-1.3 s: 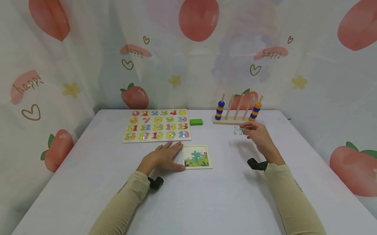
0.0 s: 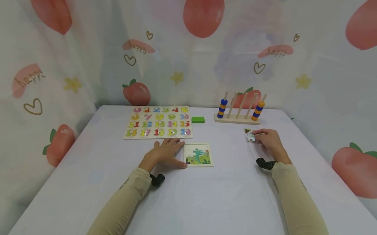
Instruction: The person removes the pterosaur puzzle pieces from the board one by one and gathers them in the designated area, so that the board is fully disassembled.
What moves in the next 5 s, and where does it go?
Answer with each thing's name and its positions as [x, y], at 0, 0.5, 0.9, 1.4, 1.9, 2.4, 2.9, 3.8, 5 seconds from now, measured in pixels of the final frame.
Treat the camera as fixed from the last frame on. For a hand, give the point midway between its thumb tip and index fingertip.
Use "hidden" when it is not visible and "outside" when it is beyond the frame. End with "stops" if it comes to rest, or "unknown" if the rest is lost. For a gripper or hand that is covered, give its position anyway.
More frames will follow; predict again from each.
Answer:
teal pterosaur body puzzle piece: [197, 154] [197, 154] [197, 154] [197, 154] [197, 154] [197, 154] [197, 154] [198, 153] [208, 145]
right hand: [260, 135] [260, 135] [261, 132] [252, 126] [234, 131] [218, 138] [208, 148] [203, 152] [216, 140]

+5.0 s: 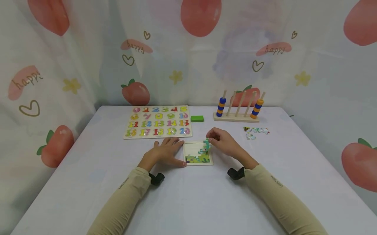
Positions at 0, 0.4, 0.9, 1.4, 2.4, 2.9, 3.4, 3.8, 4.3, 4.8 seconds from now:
teal pterosaur body puzzle piece: [207, 144] [216, 142] [226, 140] [237, 137] [257, 134] [259, 136] [259, 136] [259, 137] hidden hidden
right hand: [215, 139] [224, 136] [234, 134] [245, 131] [266, 130] [268, 132] [268, 132] [270, 131] [264, 127] [250, 127]

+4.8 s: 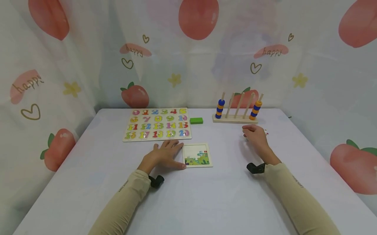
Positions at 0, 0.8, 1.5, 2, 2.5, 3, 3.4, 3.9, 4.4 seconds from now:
white and teal puzzle piece with red spot: [203, 154] [203, 154] [203, 154] [203, 154] [203, 154] [203, 153] [203, 153] [203, 153] [209, 149]
right hand: [249, 128] [225, 135] [211, 149] [210, 154] [211, 155] [211, 153] [211, 152] [211, 152] [218, 147]

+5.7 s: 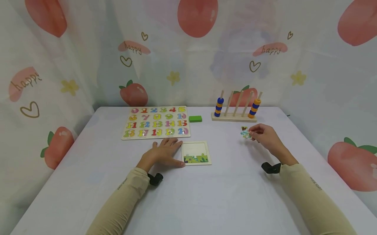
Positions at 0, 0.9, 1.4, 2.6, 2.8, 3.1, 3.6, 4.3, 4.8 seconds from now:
white and teal puzzle piece with red spot: [246, 134] [264, 133] [267, 136] [266, 137] stops
right hand: [255, 131] [272, 130] [277, 133] [276, 134] [277, 134] [276, 135] [275, 132] [241, 126] [218, 131]

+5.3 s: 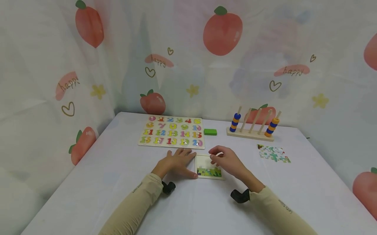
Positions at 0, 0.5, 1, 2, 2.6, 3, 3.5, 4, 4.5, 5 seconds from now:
green corner puzzle piece with dark spot: [201, 172] [201, 172] [200, 170] [200, 170] [207, 165] [218, 159] [237, 152] [257, 153] [267, 156] [269, 161]
right hand: [216, 154] [208, 164] [207, 169] [208, 167] [214, 159] [225, 153] [244, 147] [263, 148] [275, 153] [278, 158]

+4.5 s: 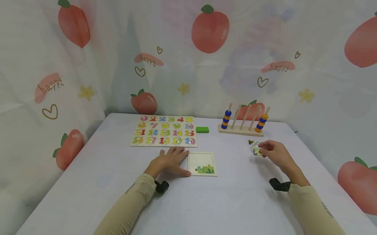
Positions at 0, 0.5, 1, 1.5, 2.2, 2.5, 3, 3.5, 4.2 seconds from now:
right hand: [265, 148] [268, 152] [267, 155] [267, 155] [262, 148] [255, 147] [245, 147] [231, 150] [214, 158]

